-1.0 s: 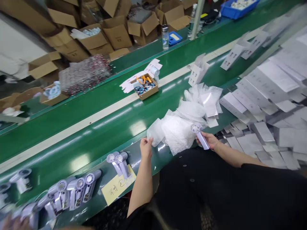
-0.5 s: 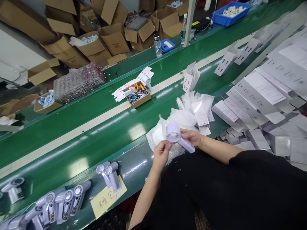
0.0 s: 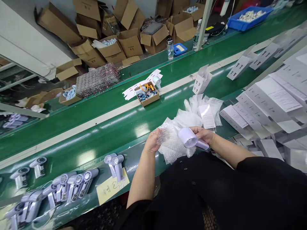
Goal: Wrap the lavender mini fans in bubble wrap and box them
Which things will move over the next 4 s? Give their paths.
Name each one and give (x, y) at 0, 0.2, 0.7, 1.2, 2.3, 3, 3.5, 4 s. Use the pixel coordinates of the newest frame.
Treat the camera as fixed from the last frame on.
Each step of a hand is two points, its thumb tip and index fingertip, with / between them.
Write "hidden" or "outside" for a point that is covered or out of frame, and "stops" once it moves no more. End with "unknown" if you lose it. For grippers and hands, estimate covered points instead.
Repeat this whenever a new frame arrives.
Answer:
lavender mini fan: (193, 139) (195, 136) (193, 136) (184, 150) hidden (205, 141) (179, 114) (187, 77)
bubble wrap pouch: (170, 137) (175, 138) (169, 139) (174, 156) (187, 142) (203, 140) (177, 113) (186, 77)
white product box: hidden hidden hidden hidden hidden hidden (260, 95) (194, 75)
left hand: (157, 128)/(165, 130) (168, 142)/(170, 138) (161, 137)/(156, 141) (173, 142)/(173, 144) (189, 147)/(190, 147) (200, 135)/(196, 134) (170, 109)/(168, 108) (181, 76)/(176, 77)
right hand: (197, 137)/(188, 134) (198, 134)/(190, 131) (196, 135)/(192, 129) (184, 148)/(178, 145) unknown

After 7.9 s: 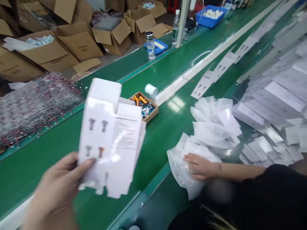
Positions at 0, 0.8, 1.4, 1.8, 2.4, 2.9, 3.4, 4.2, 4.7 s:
white folding box with fan pictures: (109, 139) (303, 186) outside outside outside outside hidden outside outside
white folding box with fan pictures: (141, 139) outside hidden hidden hidden hidden hidden hidden hidden
left hand: (94, 157)/(91, 157) (253, 193)/(234, 187) (236, 208)/(221, 196) (241, 214)/(227, 199) outside outside/(229, 229) outside/(274, 205) outside outside/(290, 178)
right hand: (193, 176)/(187, 170) (264, 166)/(255, 165) (262, 201)/(250, 191) (258, 204)/(250, 195) outside/(230, 202) outside/(271, 196) outside/(297, 227) outside outside

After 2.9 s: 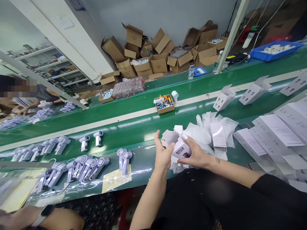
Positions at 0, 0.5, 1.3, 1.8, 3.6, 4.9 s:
white folding box with fan pictures: (177, 146) (182, 151) (194, 160) (209, 159) (237, 141) (237, 141)
white folding box with fan pictures: (179, 130) (179, 130) (179, 130) (179, 130) hidden (192, 150)
left hand: (175, 141)/(159, 131) (179, 145)/(178, 133) (195, 160)/(189, 144) (209, 165)/(200, 140) unknown
right hand: (180, 160)/(181, 134) (190, 165)/(182, 146) (200, 176)/(191, 149) (218, 175)/(210, 141) (193, 142)/(188, 142) (182, 148)/(189, 151)

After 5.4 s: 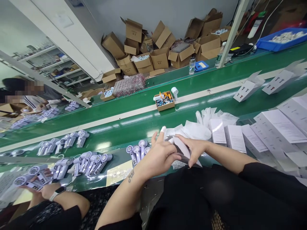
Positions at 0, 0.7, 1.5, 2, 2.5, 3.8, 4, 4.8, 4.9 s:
white folding box with fan pictures: (182, 149) (178, 143) (204, 139) (213, 147) (210, 153) hidden hidden (239, 128) (239, 128)
lavender mini fan: (148, 152) (148, 152) (148, 152) (148, 152) (148, 152) (149, 154) (149, 154) (211, 147) (213, 149)
left hand: (175, 156)/(178, 155) (170, 142)/(171, 138) (199, 124)/(197, 118) (220, 147)/(217, 132) (214, 150)/(207, 141) (155, 155)/(152, 155) (150, 161)/(147, 163) (187, 171)/(187, 169) (187, 170)/(187, 169)
right hand: (192, 167)/(174, 133) (181, 157)/(177, 144) (203, 143)/(200, 125) (219, 163)/(220, 142) (220, 166)/(212, 146) unknown

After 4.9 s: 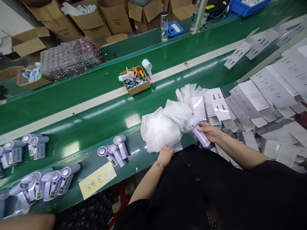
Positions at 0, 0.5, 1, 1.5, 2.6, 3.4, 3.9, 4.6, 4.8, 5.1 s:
white folding box with fan pictures: (219, 104) (219, 104) (219, 104) (219, 104) (219, 104) (219, 104) (219, 104) (234, 98) (188, 71) (166, 77)
lavender mini fan: (198, 131) (191, 143) (201, 139) (216, 133) (189, 146) (202, 141) (213, 137) (176, 122) (161, 109) (158, 80)
bubble wrap pouch: (166, 135) (172, 140) (173, 133) (174, 125) (174, 130) (191, 130) (208, 135) (174, 120) (159, 108) (155, 80)
left hand: (173, 154)/(173, 153) (177, 139)/(175, 139) (160, 129)/(172, 138) (158, 131)/(154, 132) (176, 145)/(179, 145) (195, 136)/(194, 139) (207, 148)/(204, 127) (160, 115)/(159, 118) (148, 107)/(147, 110) (144, 84)/(144, 88)
right hand: (198, 129)/(193, 124) (191, 142)/(184, 137) unknown

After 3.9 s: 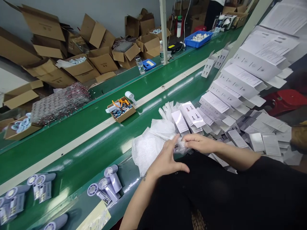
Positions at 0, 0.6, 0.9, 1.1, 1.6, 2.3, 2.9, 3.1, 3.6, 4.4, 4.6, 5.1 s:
white folding box with fan pictures: (193, 115) (199, 110) (158, 98) (146, 105) (148, 108) stops
lavender mini fan: (181, 146) (156, 140) (141, 131) (135, 108) (142, 107) (149, 105) stops
bubble wrap pouch: (180, 146) (155, 139) (140, 131) (133, 110) (141, 96) (149, 105) stops
lavender mini fan: (113, 177) (113, 177) (113, 177) (113, 177) (113, 177) (112, 176) (127, 170) (154, 154) (178, 154) (177, 146) (176, 147) (172, 151)
bubble wrap pouch: hidden hidden hidden hidden hidden hidden hidden (140, 161) (147, 156) (151, 148) (153, 148) (155, 152)
left hand: (181, 157)/(177, 140) (142, 138)/(143, 140) (130, 133)/(131, 136) (125, 115)/(126, 118) (150, 102)/(149, 99) (113, 175)/(111, 181) (132, 172)/(135, 179) (151, 175)/(150, 170) (146, 166)/(148, 162) (154, 146)/(152, 144) (156, 150)/(157, 149) (157, 147)/(159, 147)
right hand: (186, 145)/(186, 149) (210, 109)/(212, 108) (160, 89)/(160, 87) (142, 102)/(141, 102) (146, 105)/(145, 104) (148, 90)/(148, 87) (146, 162)/(148, 163) (148, 152)/(148, 153) (174, 154)/(172, 151) (173, 143)/(172, 143) (173, 145)/(172, 145) (169, 149)/(165, 146)

